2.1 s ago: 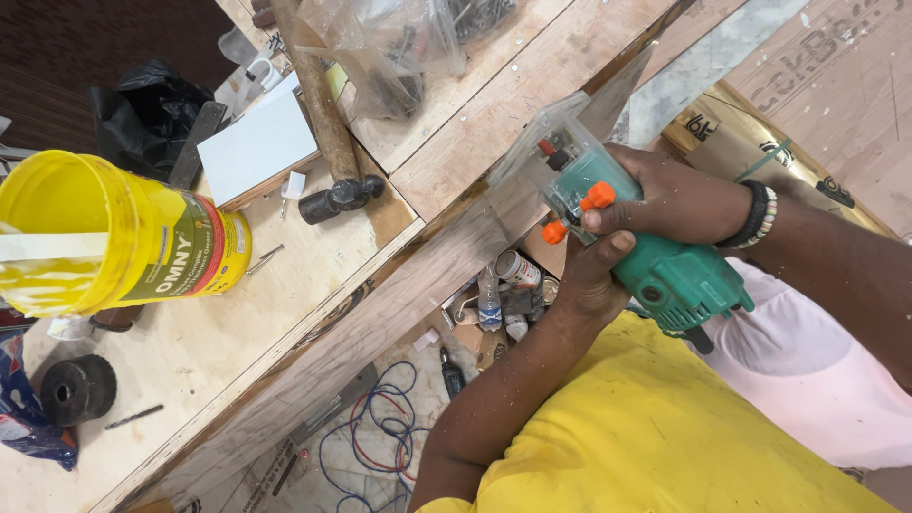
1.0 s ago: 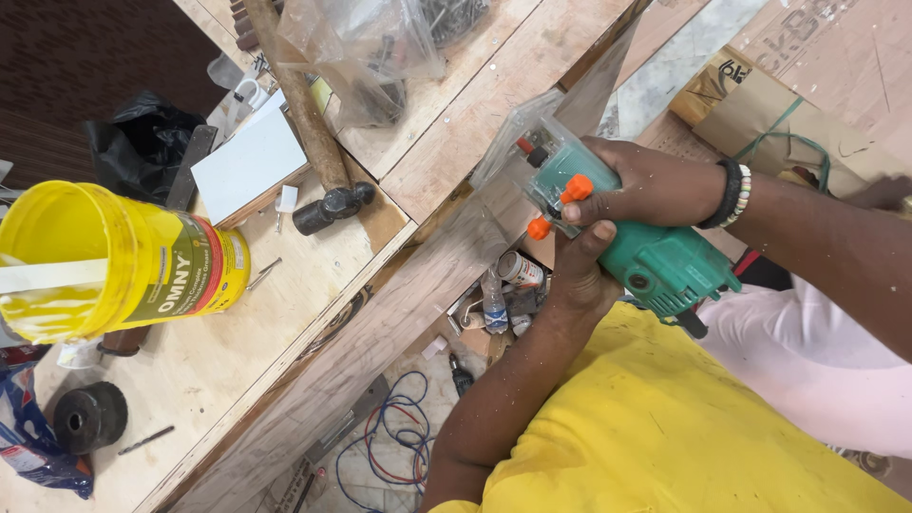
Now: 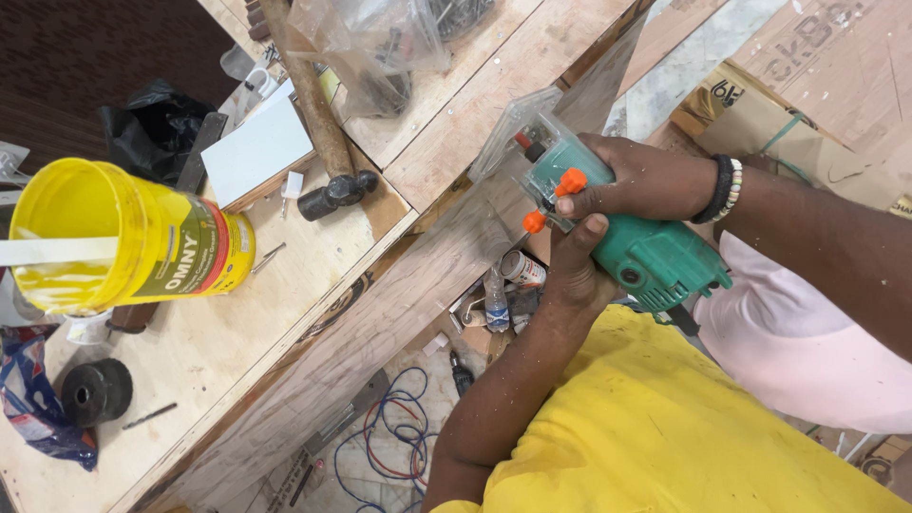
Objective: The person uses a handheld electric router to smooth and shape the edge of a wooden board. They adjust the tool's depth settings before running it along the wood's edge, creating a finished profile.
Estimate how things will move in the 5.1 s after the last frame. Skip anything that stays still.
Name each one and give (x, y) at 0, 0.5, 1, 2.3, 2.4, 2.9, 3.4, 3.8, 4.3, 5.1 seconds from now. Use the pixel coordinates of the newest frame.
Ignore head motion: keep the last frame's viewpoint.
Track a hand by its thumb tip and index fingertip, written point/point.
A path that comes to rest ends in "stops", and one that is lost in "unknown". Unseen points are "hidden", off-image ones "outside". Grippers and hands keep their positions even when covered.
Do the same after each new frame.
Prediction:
green handheld electric router: (604, 217) (607, 214) (623, 205) (611, 216) (610, 217) (602, 219) (592, 224) (570, 221) (583, 211) (880, 410)
left hand: (599, 222)/(597, 175) (601, 217)/(597, 175) (619, 209)/(616, 172) (617, 227)/(635, 197) (616, 229)/(633, 197) (607, 231)/(626, 199) (596, 234)/(615, 203) (579, 228)/(598, 199) (600, 223)/(580, 185) (864, 457)/(854, 420)
right hand: (564, 212)/(550, 165) (567, 207)/(549, 169) (590, 194)/(571, 153) (571, 209)/(552, 153) (569, 210)/(550, 153) (562, 213)/(548, 159) (550, 216)/(535, 164) (539, 213)/(530, 158) (577, 205)/(545, 175) (893, 413)/outside

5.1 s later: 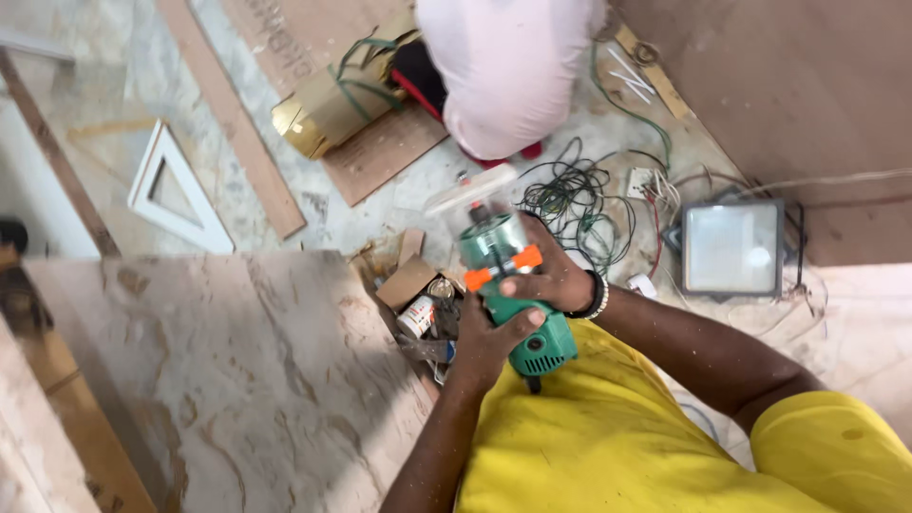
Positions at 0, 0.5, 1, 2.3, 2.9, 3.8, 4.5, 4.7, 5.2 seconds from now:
green handheld electric router: (507, 278) (573, 229) (567, 190) outside outside outside outside outside outside
left hand: (536, 314)/(522, 276) (593, 284)/(584, 236) (585, 255)/(571, 231) outside outside outside/(262, 506) outside/(263, 503) outside/(262, 504) outside
right hand: (502, 293)/(473, 220) (562, 264)/(578, 188) (598, 209)/(582, 110) outside outside outside outside outside outside

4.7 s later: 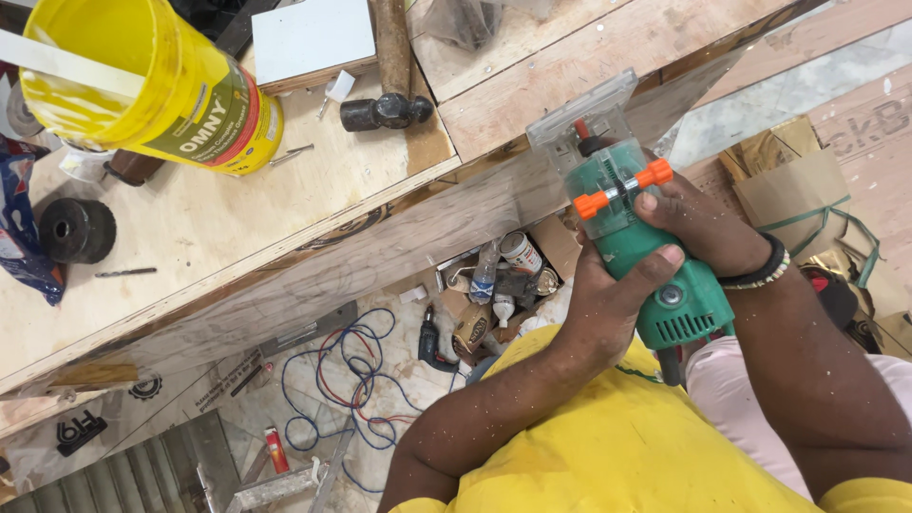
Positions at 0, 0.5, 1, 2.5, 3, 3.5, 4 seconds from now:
green handheld electric router: (634, 221) (611, 301) (609, 284) (615, 229) (622, 222) (609, 210) (568, 223)
left hand: (670, 254)/(650, 211) (648, 256)/(630, 220) unknown
right hand: (643, 202)/(592, 171) (508, 212)/(477, 197) (533, 211)/(498, 219) (625, 206)/(579, 200) (624, 194)/(585, 169) (603, 183)/(576, 142) (594, 184)/(566, 143)

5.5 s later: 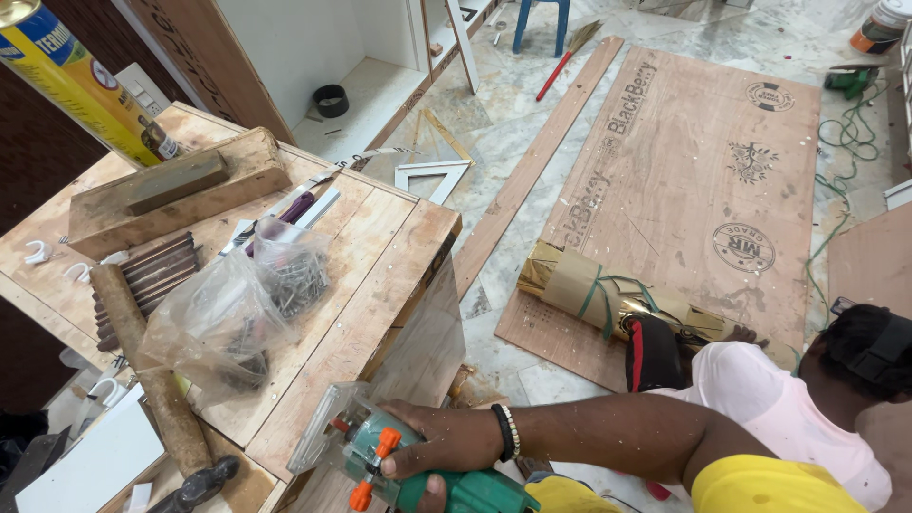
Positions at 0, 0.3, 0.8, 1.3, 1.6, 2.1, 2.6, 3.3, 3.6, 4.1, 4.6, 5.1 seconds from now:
green handheld electric router: (406, 467) (389, 471) (383, 489) (418, 488) (435, 497) (397, 494) (386, 463) (392, 470) (399, 487) (414, 468) (409, 481) (416, 485)
left hand: (397, 451)/(391, 428) (380, 448)/(372, 425) (376, 460)/(368, 433) (436, 492)/(429, 448) (451, 501)/(453, 464) (425, 445)/(418, 419) (388, 420)/(385, 404) (416, 470)/(436, 450) (401, 466)/(419, 441) (422, 463)/(434, 433) (442, 478)/(447, 450) (441, 483)/(449, 456)
right hand: (391, 465)/(370, 420) (369, 482)/(343, 441) (370, 487)/(355, 435) (395, 474)/(370, 425) (411, 478)/(382, 441) (482, 387)/(435, 367) (721, 378)/(679, 340) outside outside/(409, 464) outside/(423, 439) (694, 494)/(592, 368) outside/(844, 498)

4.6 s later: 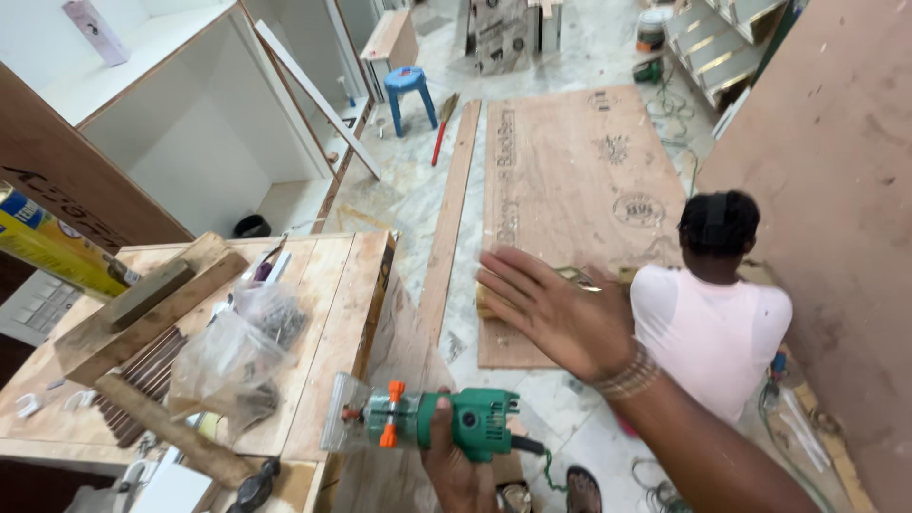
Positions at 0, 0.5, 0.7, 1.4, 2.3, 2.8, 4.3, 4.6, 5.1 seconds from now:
green handheld electric router: (420, 419) (426, 418) (427, 412) (406, 424) (433, 404) (406, 413) (412, 420) stops
left hand: (444, 402)/(445, 390) (443, 404)/(447, 392) (466, 421)/(451, 397) (416, 426)/(433, 396) (435, 397)/(440, 379) (417, 418)/(427, 393) stops
right hand: (569, 270)/(505, 250) (820, 275)/(659, 245) (485, 441)/(460, 367) (401, 454)/(390, 405) (415, 428)/(396, 370) (389, 448)/(372, 392) (402, 447)/(384, 397) stops

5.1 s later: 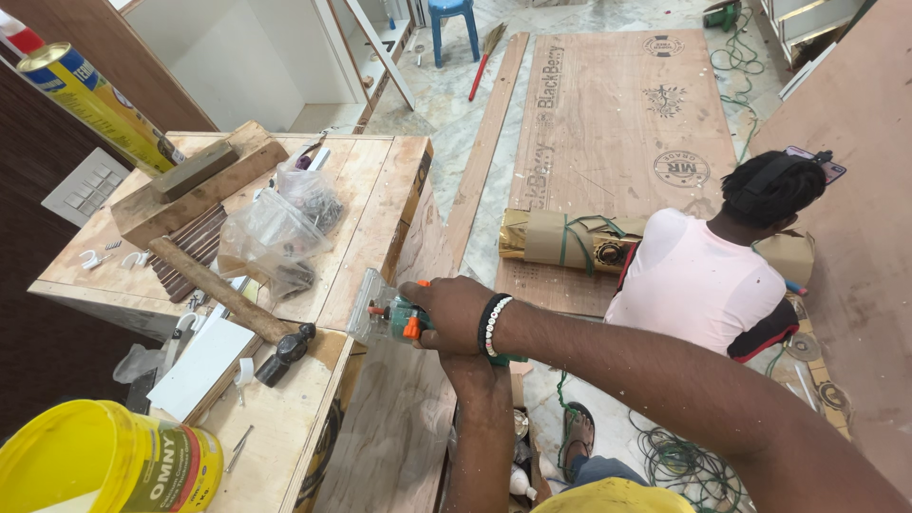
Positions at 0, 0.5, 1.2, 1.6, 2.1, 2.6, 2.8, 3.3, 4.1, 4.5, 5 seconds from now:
green handheld electric router: (432, 319) (429, 322) (428, 323) (427, 324) (423, 326) (423, 330) (424, 324) (449, 277) (470, 225) (474, 199) (526, 210)
right hand: (424, 341)/(408, 296) (422, 344)/(407, 299) (422, 346)/(408, 299) (420, 348)/(406, 304) (412, 353)/(398, 306) (403, 355)/(390, 306) (404, 349)/(391, 298) (436, 293)/(418, 248) (460, 236)/(444, 198) (463, 206)/(450, 172) (534, 217)/(529, 176)

